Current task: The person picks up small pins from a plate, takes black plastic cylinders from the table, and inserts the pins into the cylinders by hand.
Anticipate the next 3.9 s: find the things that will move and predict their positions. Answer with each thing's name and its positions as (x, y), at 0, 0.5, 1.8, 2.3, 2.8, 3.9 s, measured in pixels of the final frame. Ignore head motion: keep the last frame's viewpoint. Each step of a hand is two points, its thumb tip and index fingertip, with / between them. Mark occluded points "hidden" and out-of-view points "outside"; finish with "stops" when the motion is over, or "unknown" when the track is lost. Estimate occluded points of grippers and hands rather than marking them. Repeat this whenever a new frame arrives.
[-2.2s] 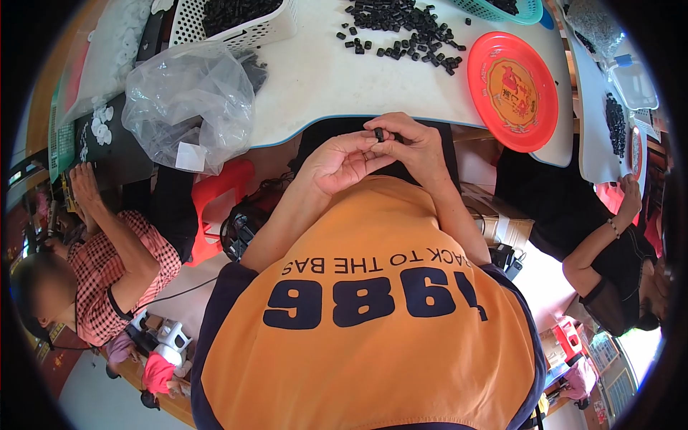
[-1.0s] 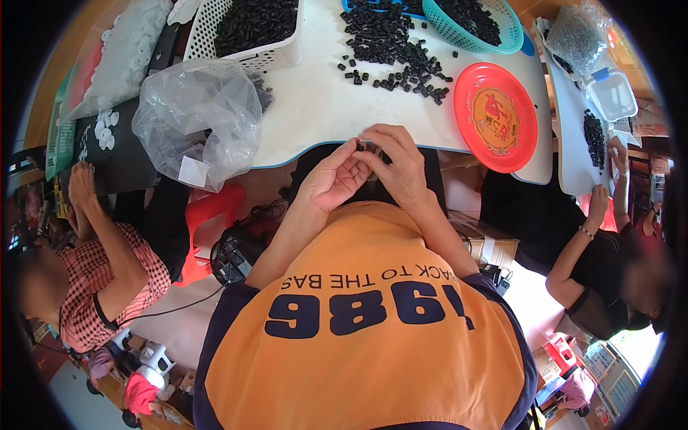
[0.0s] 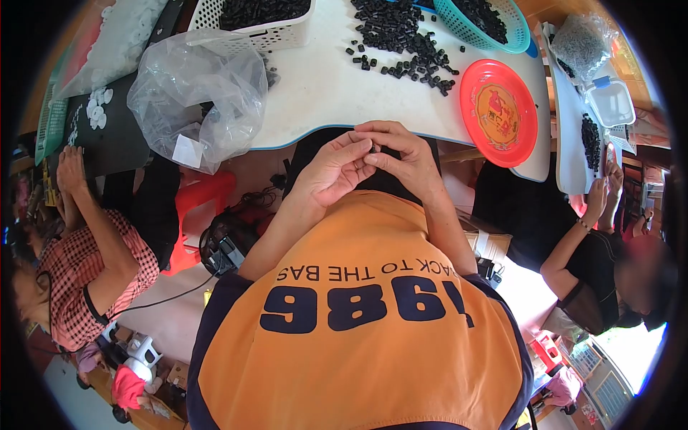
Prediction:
black plastic cylinder: (349, 51) (349, 51) (349, 51) (349, 51) hidden (436, 107)
left hand: (357, 152)/(361, 149) (354, 150)/(360, 149) outside (335, 57)/(330, 52) (369, 73)/(366, 71) (418, 125)/(419, 109)
right hand: (365, 167)/(357, 148) (361, 166)/(356, 146) (372, 187)/(365, 173) (373, 186)/(366, 175) (495, 170)/(490, 159) (509, 108)/(502, 102)

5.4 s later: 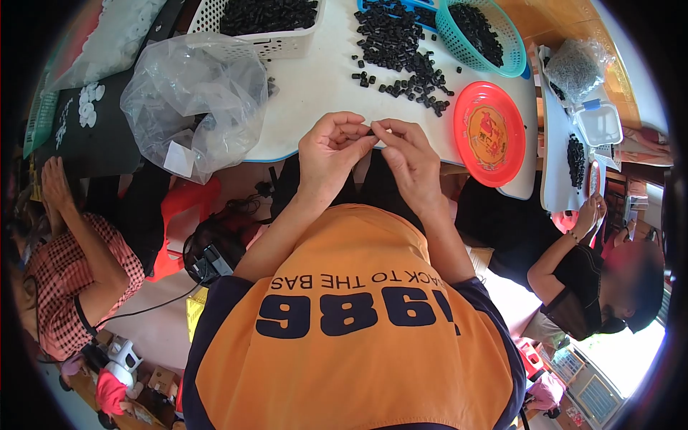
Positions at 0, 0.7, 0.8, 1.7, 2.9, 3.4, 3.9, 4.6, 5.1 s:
black plastic cylinder: (370, 131) (326, 151) (324, 148) (368, 155) (386, 207) (385, 199) (397, 173) (389, 171) (387, 174)
black plastic cylinder insert: (355, 57) hidden hidden (376, 147) (383, 195) (384, 190) hidden hidden hidden
left hand: (366, 151)/(356, 130) (326, 171)/(322, 157) (325, 170)/(320, 156) (354, 172)/(355, 154) (366, 202)/(372, 177) (364, 199)/(377, 178) (375, 186)/(385, 170) stops
right hand: (379, 157)/(370, 140) (355, 67)/(353, 64) (357, 66)/(355, 63) (377, 159)/(372, 147) (369, 219)/(365, 196) (370, 212)/(367, 191) (380, 192)/(379, 170) (372, 194)/(372, 168) (370, 196)/(367, 173)

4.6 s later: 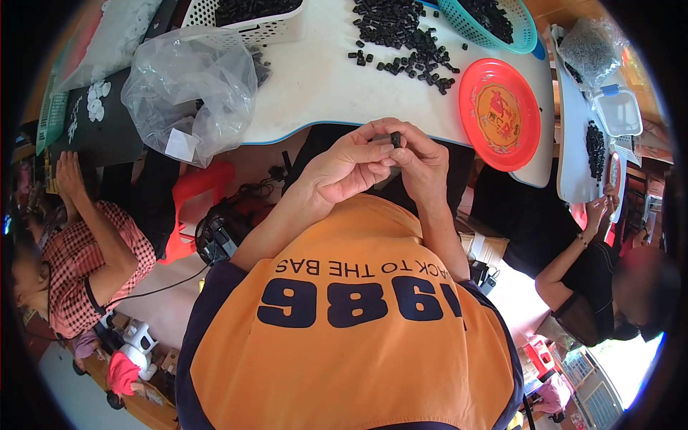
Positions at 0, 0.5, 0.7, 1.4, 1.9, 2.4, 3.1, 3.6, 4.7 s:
left hand: (379, 156)/(396, 137) (378, 157)/(390, 137) (380, 148)/(394, 135) (382, 142)/(392, 141) (382, 144)/(392, 140) (374, 134)/(379, 138) (369, 136)/(373, 135) (372, 141)/(378, 133) (372, 155)/(385, 142)
right hand: (381, 165)/(380, 139) (378, 167)/(375, 143) (380, 164)/(379, 142) (382, 163)/(383, 141) (385, 170)/(387, 143) (400, 152)/(405, 140) (387, 157)/(387, 143) (391, 158)/(393, 147) (380, 167)/(381, 144)

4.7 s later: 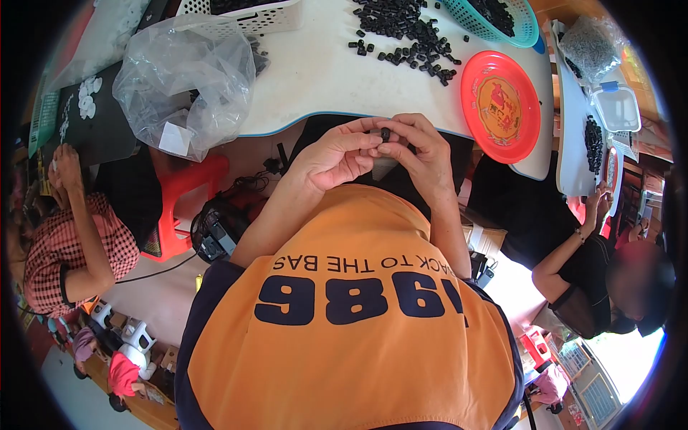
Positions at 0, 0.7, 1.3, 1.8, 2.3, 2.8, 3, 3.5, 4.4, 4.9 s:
left hand: (369, 147)/(382, 133) (368, 145)/(379, 136) (362, 138)/(368, 137) (364, 134)/(367, 137) (362, 135)/(365, 136) (363, 136)/(365, 138) (365, 139)/(368, 139) (366, 138)/(369, 137) (367, 151)/(370, 145) (368, 153)/(374, 148)
right hand: (378, 160)/(378, 136) (375, 159)/(374, 136) (381, 151)/(381, 136) (387, 149)/(385, 131) (380, 148)/(379, 130) (384, 151)/(384, 140) (382, 154)/(384, 144) (379, 155)/(384, 146) (377, 162)/(375, 142) (374, 164)/(372, 145)

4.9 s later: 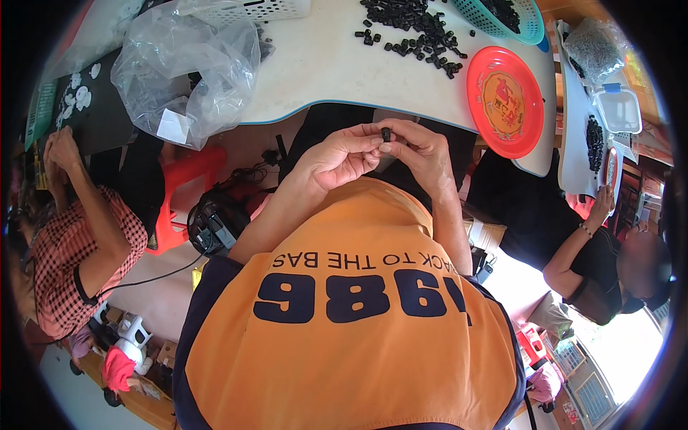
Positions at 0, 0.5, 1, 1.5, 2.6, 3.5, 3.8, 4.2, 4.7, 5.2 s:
black plastic cylinder: (386, 134) (387, 135) (354, 60) hidden hidden hidden hidden hidden hidden hidden
black plastic cylinder: (359, 33) (359, 33) (359, 33) (359, 33) (409, 76) (414, 95) (384, 97) (341, 95) (337, 79) (356, 90)
black plastic cylinder insert: hidden hidden (366, 19) (366, 19) (366, 19) (366, 19) (366, 19) (364, 32) (359, 56) (364, 91)
left hand: (372, 148)/(378, 143) (373, 140)/(376, 140) (330, 69)/(342, 63) (351, 32)/(346, 25) (400, 92)/(400, 79) (405, 118)/(407, 104) (374, 121)/(376, 106) (336, 119)/(333, 105) (328, 102)/(328, 85) (345, 112)/(345, 93)
right hand: (379, 158)/(377, 139) (377, 157)/(378, 137) (398, 155)/(398, 126) (448, 161)/(442, 150) (528, 92)/(528, 87) (428, 120)/(419, 109) (399, 82)/(392, 81) (364, 53)/(359, 48) (361, 70)/(350, 62) (366, 112)/(365, 100)

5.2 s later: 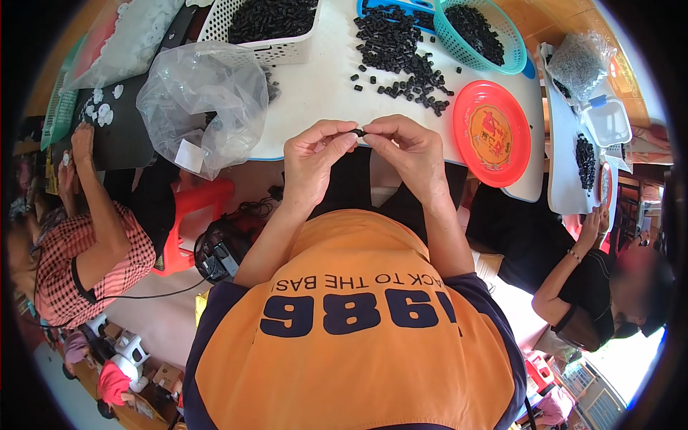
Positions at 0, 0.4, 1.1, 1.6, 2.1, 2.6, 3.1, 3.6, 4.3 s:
black plastic cylinder: (356, 132) (366, 146) (373, 145) (379, 149) (368, 157) (362, 125) hidden hidden hidden
black plastic cylinder insert: (362, 133) (369, 148) hidden hidden hidden hidden hidden hidden hidden
black plastic cylinder: (358, 88) (358, 88) (358, 88) (358, 88) (358, 88) (358, 88) (358, 88) (383, 102) (422, 126)
left hand: (346, 152)/(346, 135) (350, 157)/(355, 143) (357, 159)/(368, 147) (366, 167)/(374, 151) (353, 165)/(367, 157) (343, 133)/(356, 126) (366, 83)/(367, 75) (379, 94)/(382, 87) (419, 133)/(426, 126)
right hand: (364, 151)/(363, 141) (368, 167)/(371, 151) (368, 170)/(362, 150) (374, 169)/(369, 153) (361, 179)/(358, 162) (381, 175)/(401, 122) (494, 170)/(490, 166) (511, 166)/(514, 163) (507, 164)/(510, 163)

